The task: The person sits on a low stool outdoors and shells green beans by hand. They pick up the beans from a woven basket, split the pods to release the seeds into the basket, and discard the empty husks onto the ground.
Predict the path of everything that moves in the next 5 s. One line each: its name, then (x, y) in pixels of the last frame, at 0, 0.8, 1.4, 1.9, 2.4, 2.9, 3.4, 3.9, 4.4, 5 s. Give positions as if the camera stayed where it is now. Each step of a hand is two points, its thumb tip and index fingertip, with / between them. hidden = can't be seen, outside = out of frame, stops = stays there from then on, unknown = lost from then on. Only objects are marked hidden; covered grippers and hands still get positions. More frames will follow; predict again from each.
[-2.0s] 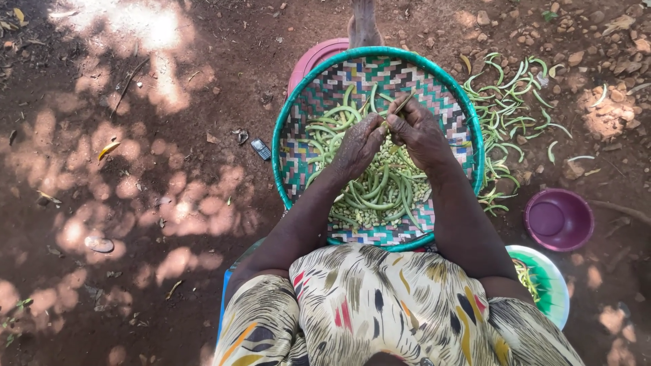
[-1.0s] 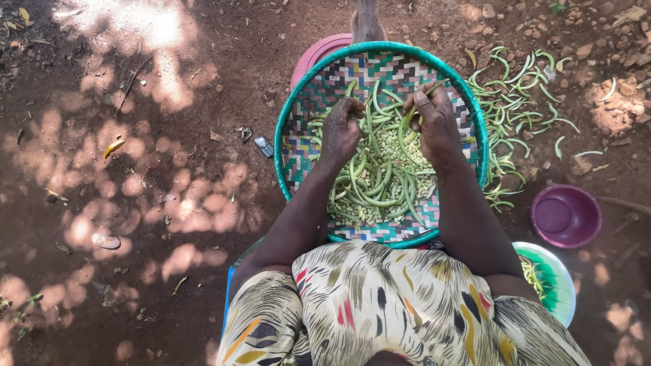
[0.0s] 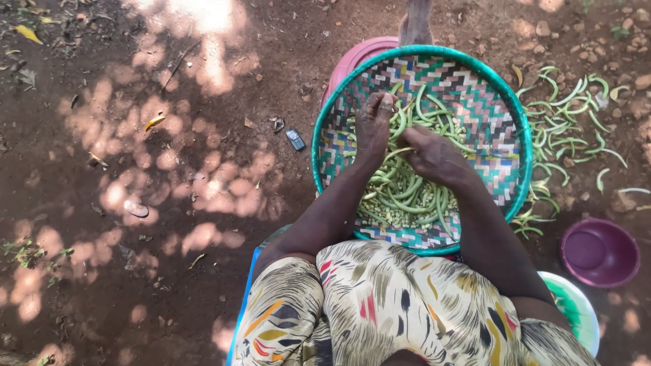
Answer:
slender green bean pod: (399, 153) (448, 102) (445, 106) (441, 107) (447, 104) (443, 110) (442, 111) (442, 111) (439, 116) (433, 114)
left hand: (386, 94)/(396, 98) (433, 131)/(435, 128) (431, 129)/(431, 131) (421, 124)/(423, 130) (431, 122)/(432, 130) (429, 132)/(426, 130) (413, 134)/(432, 131) (431, 125)/(436, 123) (428, 129)/(427, 136) (418, 121)/(423, 128)
right hand: (400, 157)/(400, 148) (435, 113)/(438, 119) (432, 118)/(433, 123) (426, 119)/(427, 116) (433, 116)/(435, 115) (431, 118)/(433, 119) (440, 108)/(438, 111) (436, 111)/(438, 113) (434, 118)/(439, 122) (423, 121)/(427, 117)

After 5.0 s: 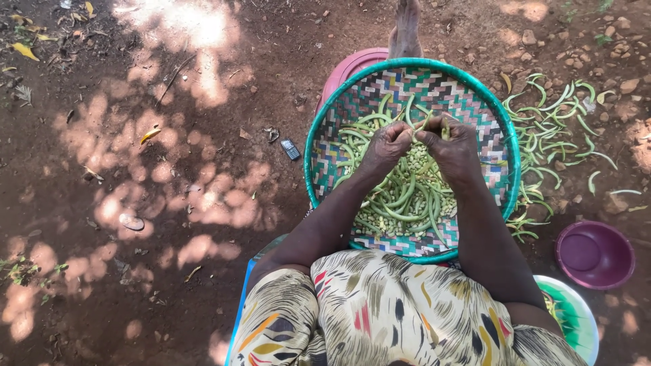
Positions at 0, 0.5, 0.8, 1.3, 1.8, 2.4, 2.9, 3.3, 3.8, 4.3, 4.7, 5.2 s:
long pale green bean pod: hidden hidden hidden hidden hidden hidden (421, 104) (444, 108) (451, 100) (444, 105) (451, 97) (441, 96)
left hand: (409, 131)/(414, 138) (418, 128)/(419, 137) (422, 132)/(420, 144) (413, 136)/(422, 133) (400, 145)/(419, 144) (413, 157)/(398, 152) (409, 134)/(404, 133) (434, 126)/(431, 129) (430, 141)/(424, 145) (427, 142)/(420, 148) (425, 135)/(423, 141) (420, 125)/(418, 134)
right hand: (413, 131)/(417, 128) (422, 127)/(423, 127) (418, 130)/(422, 131) (420, 125)/(418, 127) (450, 110)/(447, 107) (454, 107)/(446, 112) (436, 112)/(436, 120) (430, 118)/(425, 119) (439, 116)/(443, 121) (442, 117)/(437, 127) (432, 117)/(435, 119) (431, 121)/(431, 122)

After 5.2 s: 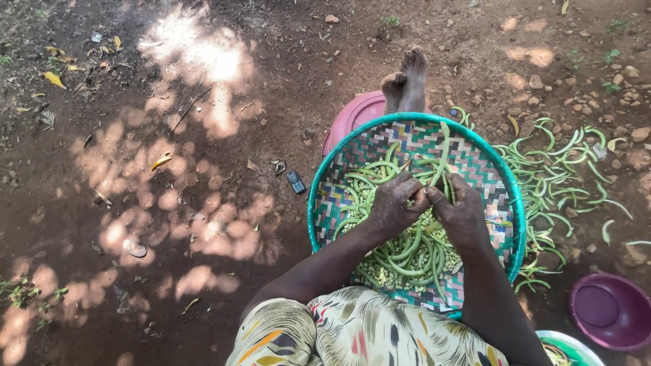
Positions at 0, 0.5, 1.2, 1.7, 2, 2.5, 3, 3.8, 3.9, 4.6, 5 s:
long pale green bean pod: (442, 163) (441, 169) (417, 173) (434, 177) (439, 177) (447, 172) (454, 169) (435, 178) (434, 179) stops
left hand: (422, 189)/(419, 198) (434, 190)/(426, 180) (425, 179)/(423, 184) (425, 197)/(426, 194) (421, 204)/(433, 199) (408, 204)/(420, 208) (413, 200)/(433, 201) (430, 192)/(432, 193) (430, 194)/(431, 195) (413, 186)/(415, 191) (414, 179)/(415, 182)
right hand: (432, 186)/(432, 186) (431, 186)/(434, 186) (429, 194)/(428, 195) (429, 186)/(430, 185) (432, 187)/(436, 185) (446, 176)/(442, 179) (451, 174)/(449, 176) (430, 184)/(436, 187) (430, 184)/(434, 187) (422, 185)/(421, 177) (427, 183)/(423, 167)

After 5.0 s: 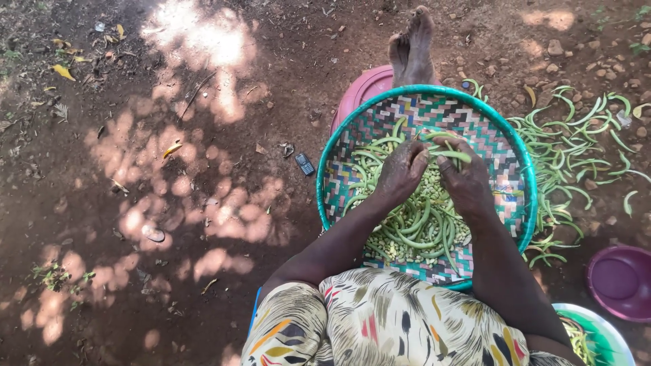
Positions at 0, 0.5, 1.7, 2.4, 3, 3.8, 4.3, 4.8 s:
long pale green bean pod: (446, 155) (433, 160) (432, 152) (439, 150) (437, 149) (440, 155) (438, 154) (453, 151)
left hand: (426, 151)/(427, 155) (434, 154)/(432, 152) (428, 154)/(430, 157) (434, 159)/(432, 162) (430, 158)/(430, 163) (435, 151)/(438, 159) (429, 164)/(437, 160) (422, 167)/(434, 160)
right hand: (440, 154)/(434, 137) (423, 159)/(421, 155) (438, 154)/(428, 137) (431, 150)/(433, 138) (434, 153)/(436, 148) (427, 160)/(426, 144) (432, 157)/(428, 151) (470, 141)/(468, 143)

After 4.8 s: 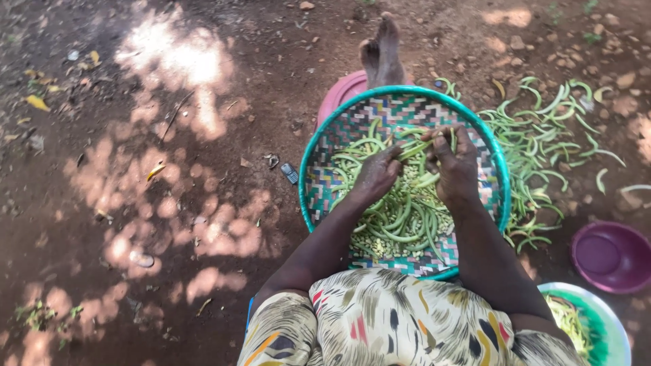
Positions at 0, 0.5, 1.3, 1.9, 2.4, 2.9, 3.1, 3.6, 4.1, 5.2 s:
long pale green bean pod: (423, 145) (536, 123) hidden hidden hidden hidden hidden hidden hidden hidden
left hand: (397, 164)/(407, 156) (388, 167)/(397, 168) (392, 167)/(402, 168) (395, 162)/(403, 159) (403, 165)/(409, 158) (410, 159)/(409, 152) (407, 158)/(410, 161) (408, 163)/(411, 165) (408, 168)/(406, 173) (394, 159)/(399, 166)
right hand: (437, 134)/(436, 136) (592, 109)/(595, 113) (445, 149)/(446, 151) (424, 195)/(421, 185) (416, 161)/(415, 158) (405, 154)/(404, 145) (418, 144)/(413, 142) (425, 140)/(420, 142) (420, 144)/(415, 148) (396, 164)/(400, 151)

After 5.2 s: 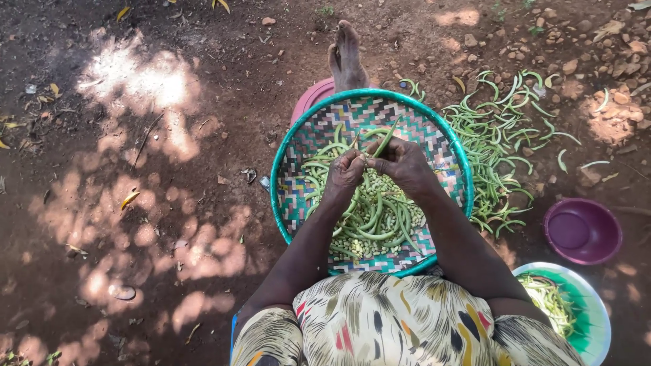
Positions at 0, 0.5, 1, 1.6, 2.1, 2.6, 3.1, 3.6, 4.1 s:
dark green bean pod: (384, 143) (386, 142) (390, 143) (381, 156) (379, 147) (375, 146) (364, 149) (363, 149) (375, 144)
left hand: (363, 158)/(368, 164) (371, 157)/(372, 164) (361, 149)/(366, 148) (376, 163)/(379, 164) (371, 154)/(370, 160) (367, 147)/(374, 155) (363, 153)/(364, 149) (359, 148)/(363, 146) (371, 156)/(371, 160)
right hand: (363, 162)/(365, 150) (381, 144)/(377, 142) (391, 135)/(391, 136) (380, 144)/(381, 149) (371, 151)/(373, 151) (375, 150)/(376, 146) (366, 155)/(363, 154) (371, 153)/(365, 157) (376, 146)/(373, 145)

